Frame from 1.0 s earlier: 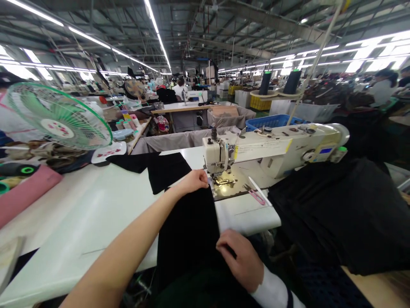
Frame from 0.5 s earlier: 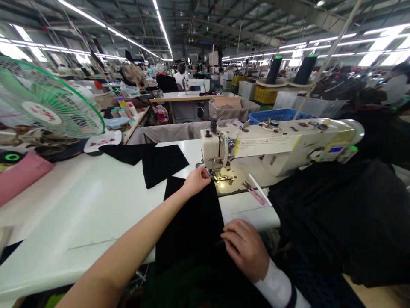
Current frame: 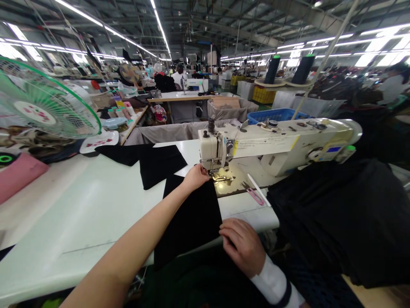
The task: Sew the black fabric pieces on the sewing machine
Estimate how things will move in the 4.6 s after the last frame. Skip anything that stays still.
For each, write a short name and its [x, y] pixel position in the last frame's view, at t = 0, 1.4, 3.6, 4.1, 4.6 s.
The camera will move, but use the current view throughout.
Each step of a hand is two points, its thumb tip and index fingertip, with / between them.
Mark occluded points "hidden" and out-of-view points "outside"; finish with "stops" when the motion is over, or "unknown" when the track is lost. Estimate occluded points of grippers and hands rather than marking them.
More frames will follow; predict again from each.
black fabric piece: [189, 214] [182, 169] [168, 161] stops
left hand: [207, 177]/[206, 175] [205, 185]/[210, 183] [353, 249]/[359, 215] [350, 248]/[346, 235] outside/[366, 227]
right hand: [227, 236]/[219, 235] [214, 188]/[210, 186] [357, 219]/[357, 197] unknown

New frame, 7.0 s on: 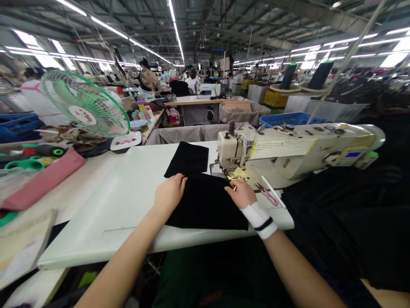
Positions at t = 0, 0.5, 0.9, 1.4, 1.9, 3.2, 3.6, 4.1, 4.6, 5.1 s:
black fabric piece: [206, 202] [206, 211] [202, 227] [204, 221] [214, 221] [206, 215] [196, 217] [206, 222] [208, 210] [206, 199]
left hand: [186, 181]/[183, 185] [184, 188]/[185, 189] [181, 204]/[182, 195] [166, 201]/[166, 197] [169, 202]/[168, 201] [170, 199]/[147, 208] [204, 167]/[196, 163] [221, 183]/[221, 182] [223, 176]/[220, 174] [232, 208]/[233, 209]
right hand: [227, 188]/[232, 193] [226, 191]/[229, 193] [233, 206]/[232, 200] [244, 198]/[239, 194] [252, 197]/[251, 192] [243, 195]/[245, 186] [227, 230]/[231, 223] [244, 240]/[236, 236] [243, 227]/[236, 226] [244, 229]/[236, 227]

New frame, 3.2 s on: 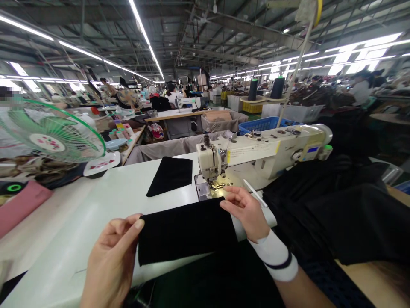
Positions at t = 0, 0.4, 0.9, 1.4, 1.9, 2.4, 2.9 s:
black fabric piece: [186, 231] [178, 234] [193, 238] [194, 225] [191, 213] [189, 196] [185, 182]
left hand: [147, 222]/[123, 236] [184, 181]/[175, 179] [205, 194]/[205, 193] [208, 187]/[205, 185] [217, 218]/[219, 219] [211, 217]/[218, 211] [206, 195]/[212, 194]
right hand: [221, 203]/[223, 194] [211, 242]/[215, 233] [231, 249]/[222, 246] [229, 235]/[222, 235] [230, 237]/[222, 236] [222, 211]/[216, 212] [215, 194]/[212, 194]

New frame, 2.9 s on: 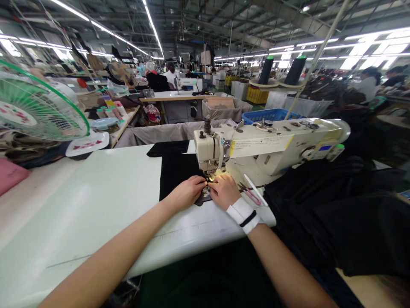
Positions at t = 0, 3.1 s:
left hand: [202, 189]/[209, 188] [197, 226]/[187, 219]

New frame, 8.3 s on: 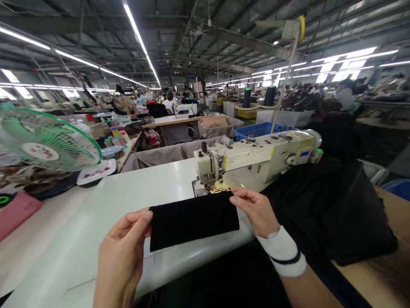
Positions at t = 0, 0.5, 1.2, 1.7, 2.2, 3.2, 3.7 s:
black fabric piece: [193, 220] [197, 226] [197, 220] [175, 228] [181, 248] [192, 234] [190, 222]
left hand: [154, 214]/[147, 215] [152, 215]/[152, 220] [154, 213]/[140, 221] [130, 219]/[105, 233] [196, 197]/[195, 196] [205, 193]/[203, 190] [217, 237]/[221, 237]
right hand: [230, 198]/[231, 198] [231, 196]/[233, 194] [231, 190]/[234, 193] [224, 201]/[230, 199] unknown

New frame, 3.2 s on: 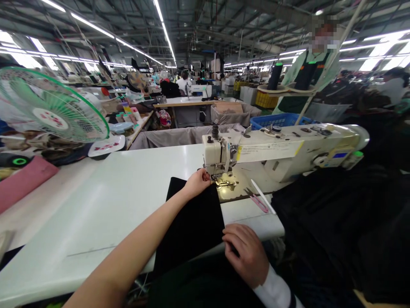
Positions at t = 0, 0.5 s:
black fabric piece: [191, 224] [189, 213]
left hand: [210, 182]/[208, 180] [217, 233]/[221, 234]

